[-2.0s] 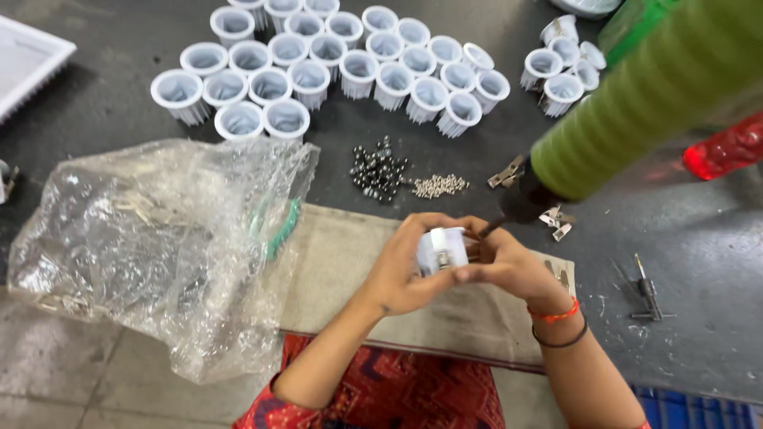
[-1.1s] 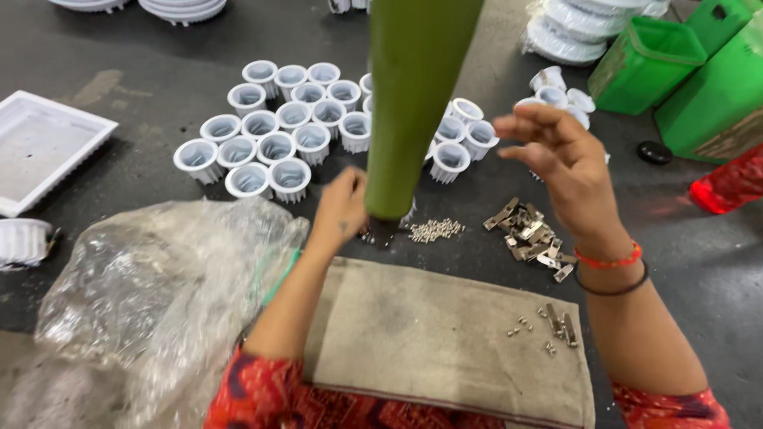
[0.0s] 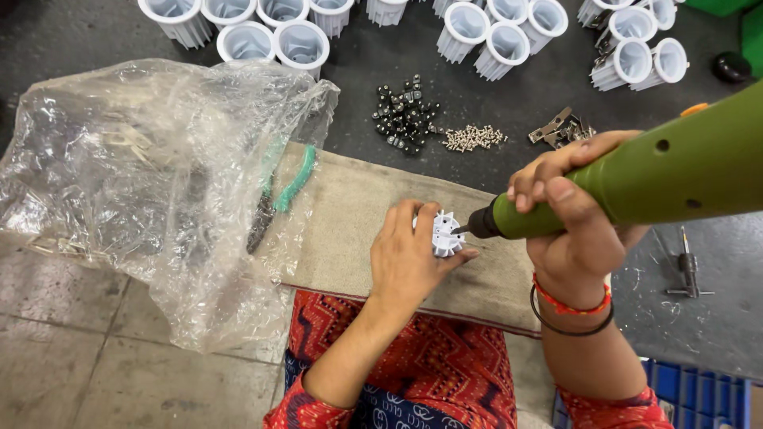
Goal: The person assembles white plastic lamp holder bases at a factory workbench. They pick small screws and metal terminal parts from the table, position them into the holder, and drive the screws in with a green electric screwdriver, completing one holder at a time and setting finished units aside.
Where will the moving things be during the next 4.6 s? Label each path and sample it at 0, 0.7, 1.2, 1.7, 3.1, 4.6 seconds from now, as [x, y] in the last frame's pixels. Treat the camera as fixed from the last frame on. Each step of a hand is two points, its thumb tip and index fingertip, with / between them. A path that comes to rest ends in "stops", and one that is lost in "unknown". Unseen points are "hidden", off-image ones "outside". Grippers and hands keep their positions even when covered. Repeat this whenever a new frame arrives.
green electric screwdriver: [620, 181] [618, 197] [606, 188] [599, 192] [610, 198] [596, 194]
small black terminal part: hidden hidden hidden [408, 147] [452, 232] [447, 238]
left hand: [471, 255]/[434, 205] [397, 143]/[403, 131] [398, 166]/[395, 159] [402, 150]/[403, 139] [436, 244]/[447, 232] [442, 245]/[444, 229]
right hand: [562, 179]/[584, 161] [589, 191]/[606, 176] [559, 181]/[583, 161] [557, 186]/[582, 173] [590, 190]/[617, 168] [566, 187]/[588, 169]

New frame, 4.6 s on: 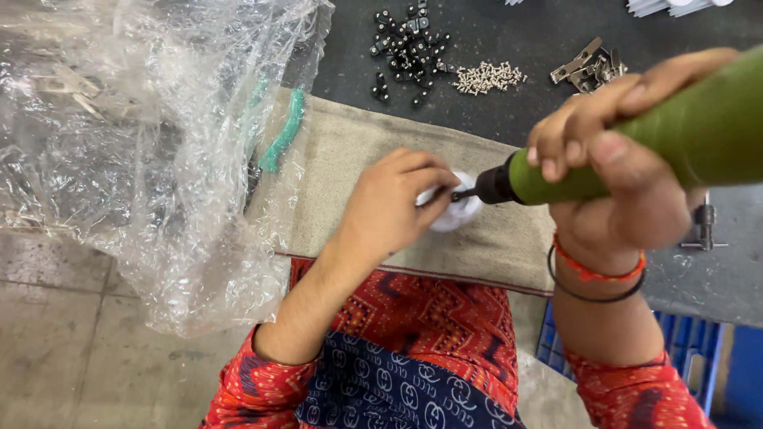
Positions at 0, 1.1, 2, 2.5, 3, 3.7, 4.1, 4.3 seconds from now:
green electric screwdriver: [638, 145] [630, 167] [650, 120] [724, 131] outside [723, 141] [692, 138] [686, 144]
white plastic lamp holder: [454, 203] [458, 204] [453, 200] [435, 192] [454, 212] [433, 195] stops
small black terminal part: [457, 195] [464, 199] [460, 195] [409, 207] hidden hidden hidden hidden
left hand: [451, 203]/[453, 186] [473, 222]/[450, 176] [465, 219]/[440, 159] [446, 209]/[412, 166] [460, 243]/[439, 167] [457, 206]/[409, 165] [463, 209]/[411, 170] [466, 208]/[413, 172]
right hand: [613, 139]/[643, 115] [640, 154]/[669, 126] [637, 115]/[664, 92] [668, 121]/[703, 101] [618, 147]/[652, 110] [562, 157]/[602, 125] [545, 159]/[582, 130] [545, 160]/[585, 131]

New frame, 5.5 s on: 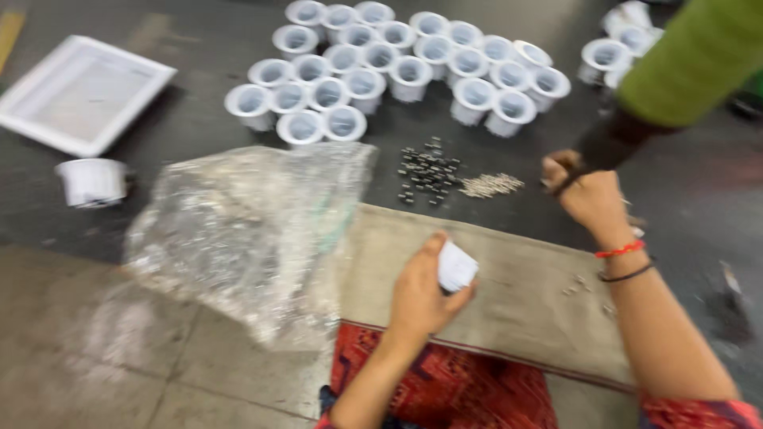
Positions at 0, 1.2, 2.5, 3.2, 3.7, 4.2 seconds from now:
left hand: [472, 283]/[441, 234] [467, 293]/[443, 238] [482, 276]/[464, 236] stops
right hand: [547, 162]/[548, 163] [466, 281]/[467, 263] [503, 205]/[502, 198] [500, 208]/[501, 201] [489, 265]/[488, 252] [484, 277]/[468, 266]

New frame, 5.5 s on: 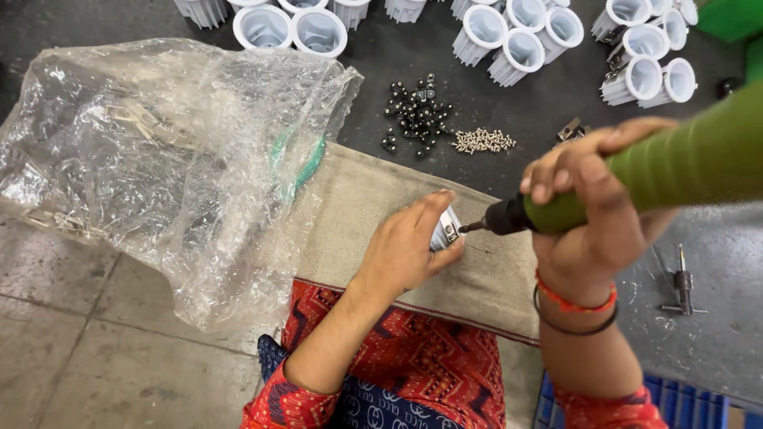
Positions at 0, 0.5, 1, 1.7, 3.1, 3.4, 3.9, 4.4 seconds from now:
green electric screwdriver: [644, 176] [622, 204] [604, 211] [591, 223] [640, 175] [654, 117] [742, 88] [717, 94]
white plastic lamp holder: [445, 230] [446, 231] [449, 232] [455, 239] [429, 241] [429, 239] [432, 231] [438, 231]
left hand: [461, 242]/[446, 193] [463, 243]/[449, 191] [464, 247]/[450, 192] [468, 251]/[451, 202] [440, 262]/[427, 206] [443, 249]/[426, 215] [448, 248]/[427, 193] [448, 245]/[432, 193]
right hand: [591, 160]/[617, 147] [572, 188]/[599, 176] [550, 195]/[582, 183] [555, 221]/[592, 202] [519, 195]/[547, 175] [508, 177]/[529, 148] [604, 193]/[578, 134] [545, 177]/[559, 173]

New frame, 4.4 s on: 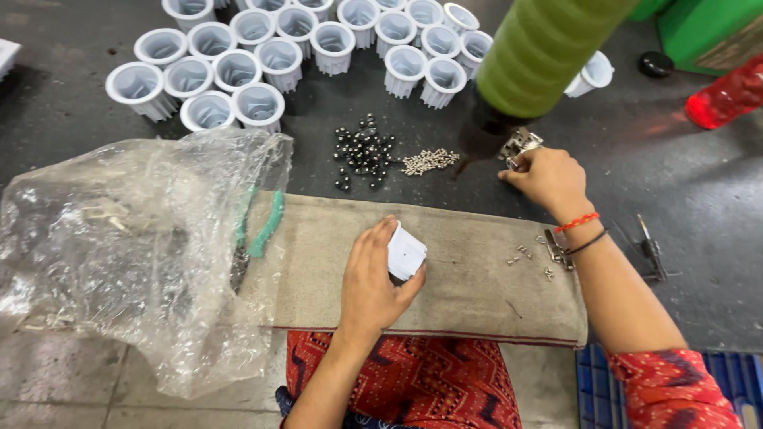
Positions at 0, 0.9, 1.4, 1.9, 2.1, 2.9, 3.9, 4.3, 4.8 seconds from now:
metal spring clip: hidden [460, 246] [409, 250] [408, 247] [406, 246] [409, 251] [410, 245] stops
left hand: [419, 264]/[391, 219] [418, 266]/[390, 220] [418, 271]/[391, 219] [421, 273]/[395, 215] [419, 262]/[404, 216] stops
right hand: [504, 178]/[517, 171] [454, 264]/[463, 249] [416, 265]/[418, 245] [418, 260]/[418, 243] [424, 255]/[421, 245] [429, 178]/[429, 170] [433, 261]/[414, 252] stops

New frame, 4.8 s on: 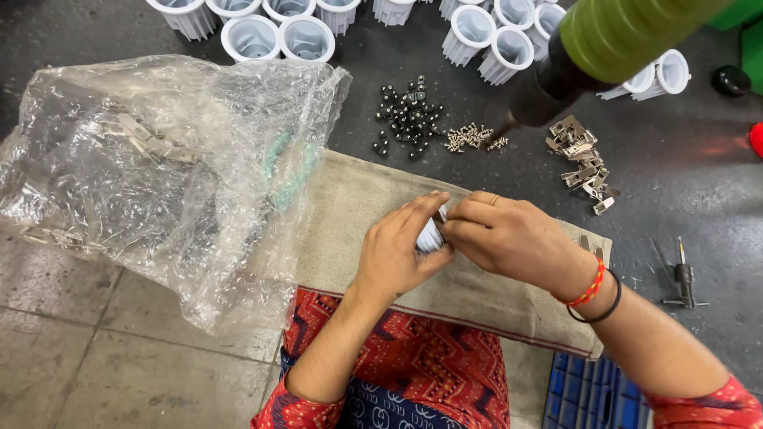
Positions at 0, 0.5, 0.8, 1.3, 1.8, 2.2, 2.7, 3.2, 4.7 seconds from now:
green electric screwdriver: [614, 42] [614, 42] [614, 42] [614, 42] [614, 134] [589, 183] [585, 190] [579, 200] [591, 248]
white plastic lamp holder: [432, 232] [432, 233] [433, 232] [439, 230] [442, 232] [445, 233] [445, 233] [445, 234] [449, 240]
metal spring clip: [440, 223] [442, 225] [444, 227] [446, 230] [446, 232] [449, 232] [449, 232] [449, 234] [454, 241]
left hand: [448, 249]/[443, 192] [450, 247]/[443, 191] [450, 245]/[444, 191] [456, 242]/[444, 192] [456, 243]/[444, 194] [459, 243]/[446, 192] [459, 243]/[447, 193] [460, 244]/[448, 192] [464, 252]/[451, 202]
right hand: [459, 247]/[449, 231] [452, 239]/[447, 226] [459, 243]/[449, 230] [491, 213]/[485, 200] [579, 136]/[606, 105] [571, 168]/[610, 140] [566, 167]/[606, 147] [558, 181]/[596, 164] [561, 236]/[613, 208]

